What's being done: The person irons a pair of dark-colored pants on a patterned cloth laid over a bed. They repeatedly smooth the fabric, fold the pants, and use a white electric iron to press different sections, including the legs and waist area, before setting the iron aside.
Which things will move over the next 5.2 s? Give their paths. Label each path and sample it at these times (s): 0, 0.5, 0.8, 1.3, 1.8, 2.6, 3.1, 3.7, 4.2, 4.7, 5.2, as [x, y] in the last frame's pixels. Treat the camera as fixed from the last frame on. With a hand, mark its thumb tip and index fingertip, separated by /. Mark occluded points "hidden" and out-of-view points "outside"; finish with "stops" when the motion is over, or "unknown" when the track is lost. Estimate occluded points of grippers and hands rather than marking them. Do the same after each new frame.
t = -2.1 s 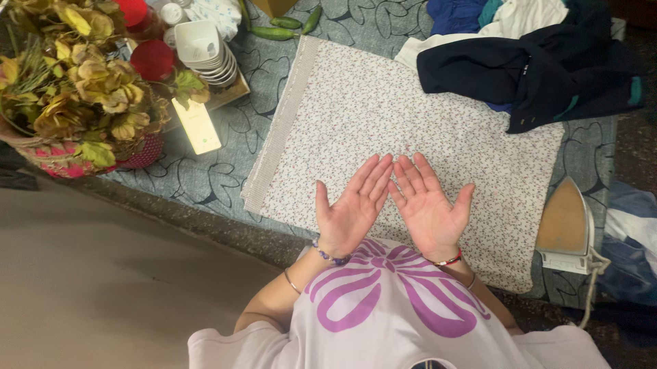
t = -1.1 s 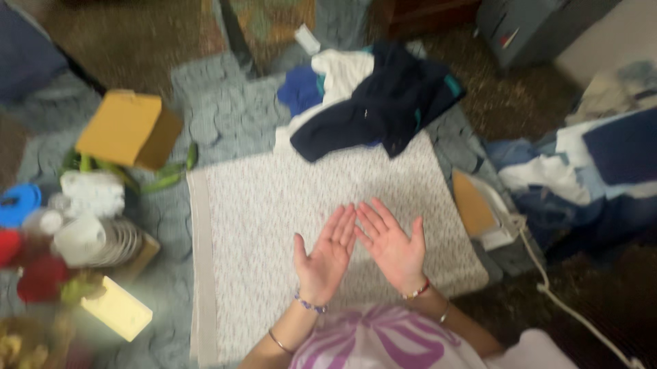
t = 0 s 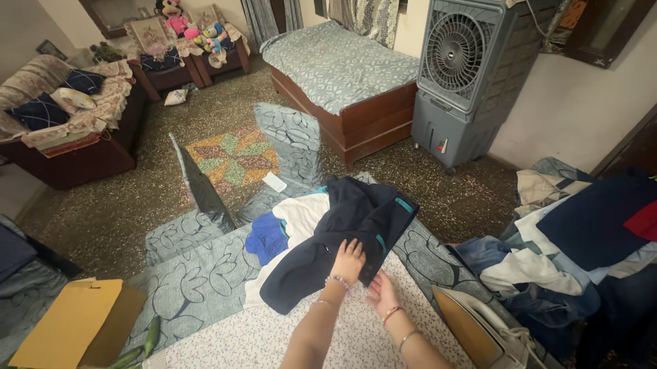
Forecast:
dark navy garment with teal belt loops: [344, 238] [346, 265] [320, 355] outside outside outside outside outside outside [337, 361] outside
left hand: [361, 265]/[366, 249] [322, 349]/[328, 329] outside outside outside outside outside outside outside outside outside
right hand: [380, 266]/[371, 272] [413, 259]/[383, 256] [360, 288]/[356, 282] outside/[309, 327] outside outside outside outside outside outside outside

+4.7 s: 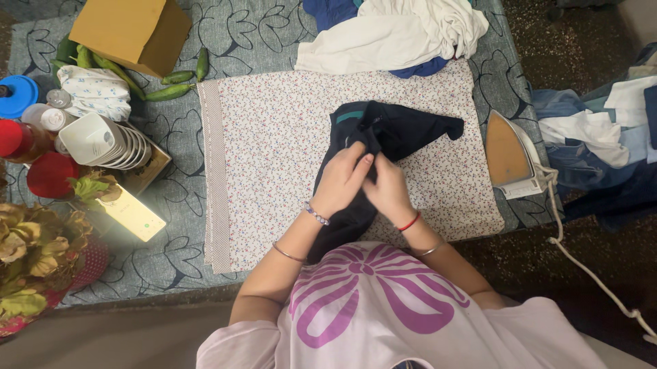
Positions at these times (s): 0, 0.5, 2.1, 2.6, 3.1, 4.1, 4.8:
dark navy garment with teal belt loops: [370, 144] [370, 178] [413, 153] [424, 119] [355, 186] [336, 166] [346, 173]
left hand: [367, 158]/[360, 160] [350, 162]/[356, 163] [374, 213]/[361, 209] [297, 230]/[284, 243] [255, 234]/[240, 235] [279, 127]/[258, 113] [298, 131]/[295, 124]
right hand: [361, 171]/[367, 154] [388, 180]/[391, 173] [557, 20]/[558, 6] [306, 13]/[310, 20] [303, 123]/[302, 117] [355, 96]/[364, 75] [408, 110]/[409, 105]

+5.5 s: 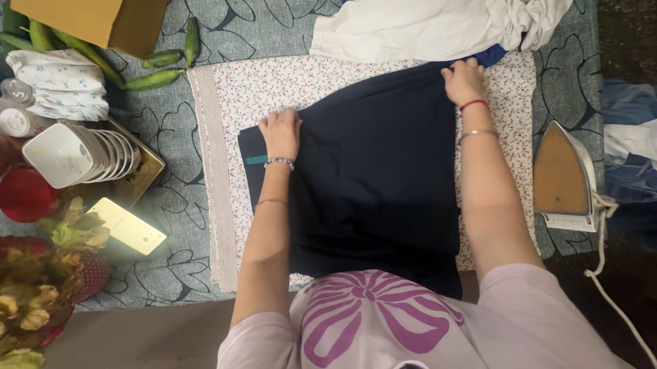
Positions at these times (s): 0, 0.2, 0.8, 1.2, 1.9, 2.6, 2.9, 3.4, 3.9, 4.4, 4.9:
dark navy garment with teal belt loops: [364, 179] [365, 180] [355, 187] [337, 140] [352, 130] [346, 127] [344, 134] [343, 142] [343, 142] [339, 145] [341, 139]
left hand: [301, 120]/[295, 120] [300, 121]/[287, 119] [259, 146]/[251, 150] [225, 93]/[203, 97] [247, 168]/[241, 173] [246, 170]/[237, 173] [243, 172]/[233, 175] [272, 169]/[242, 147] [280, 179]/[272, 163] [290, 181]/[294, 173] [299, 190]/[301, 177]
right hand: [443, 73]/[452, 71] [440, 68]/[453, 66] [415, 111]/[437, 98] unknown

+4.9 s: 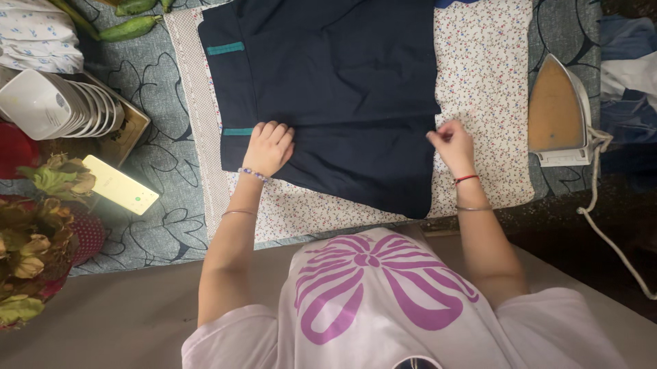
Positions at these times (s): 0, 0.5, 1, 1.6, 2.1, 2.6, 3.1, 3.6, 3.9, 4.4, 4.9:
dark navy garment with teal belt loops: [331, 82] [331, 82] [334, 78] [331, 78] [333, 84] [332, 80] [330, 81] [333, 83] [322, 52] stops
white electric iron: [560, 113] [560, 113] [560, 113] [560, 113] [560, 113] [560, 113] [560, 113] [560, 113] [560, 113] [569, 115] [517, 101]
left hand: [291, 143]/[292, 129] [278, 139]/[281, 131] [296, 160]/[301, 140] [315, 120]/[305, 116] [289, 115]/[292, 109] [297, 134]/[298, 124] [278, 130]/[281, 124] [317, 133]/[315, 104] [394, 136]/[389, 100] [529, 151]/[557, 108] [555, 140]/[588, 95]
right hand: [431, 133]/[440, 132] [441, 127]/[443, 124] [424, 158]/[421, 152] [423, 122]/[425, 112] [435, 104]/[438, 100] [420, 134]/[430, 125] [433, 121]/[437, 119] [416, 123]/[417, 115] [401, 129]/[417, 100] [588, 95]/[596, 89] [514, 95]/[517, 99]

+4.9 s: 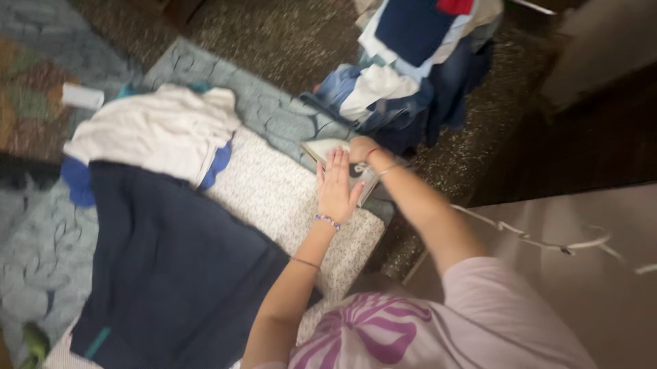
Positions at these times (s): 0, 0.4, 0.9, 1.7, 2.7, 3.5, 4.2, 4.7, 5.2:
white electric iron: [344, 164] [342, 182] [290, 257] [289, 253] [278, 239] [276, 271] [230, 289] [206, 311] [213, 317]
left hand: [362, 184]/[342, 152] [337, 229]/[308, 200] [276, 279]/[251, 269] [277, 274]/[254, 263] [275, 272]/[251, 261] outside outside outside outside
right hand: [344, 158]/[352, 155] [334, 185]/[328, 176] [280, 252]/[290, 250] [275, 249]/[290, 243] [265, 239]/[278, 226] [260, 267]/[272, 261] [213, 292]/[226, 283] [190, 320]/[199, 305] [212, 314]/[206, 310]

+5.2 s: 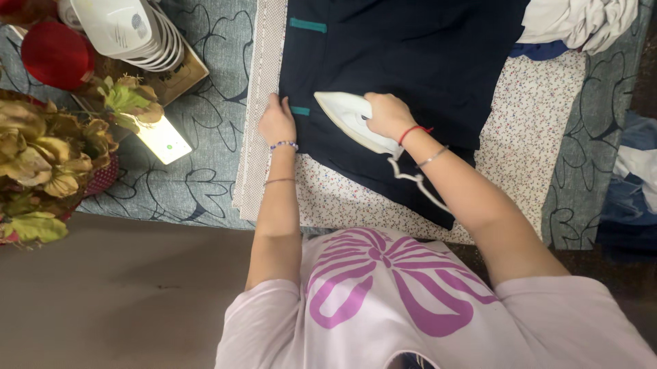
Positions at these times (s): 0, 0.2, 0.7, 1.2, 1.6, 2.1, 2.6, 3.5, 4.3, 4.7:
white electric iron: [359, 121] [367, 142] [392, 129] [373, 164] [352, 154] [356, 163] [363, 162] [403, 162] [406, 179] [387, 168]
left hand: [286, 98]/[279, 104] [285, 97]/[276, 98] [329, 134]/[333, 127] [294, 127]/[286, 100] [284, 124]/[258, 117] [311, 117]/[305, 94] [308, 121]/[307, 94] [320, 117]/[326, 97] [337, 125]/[331, 99] [336, 124]/[330, 99]
right hand: [373, 123]/[370, 112] [375, 139]/[372, 127] [391, 129]/[394, 119] [374, 166]/[371, 151] [366, 160]/[361, 147] [367, 167]/[361, 155] [373, 169]/[365, 157] [409, 160]/[405, 151] [413, 179]/[408, 167] [399, 169]/[392, 157]

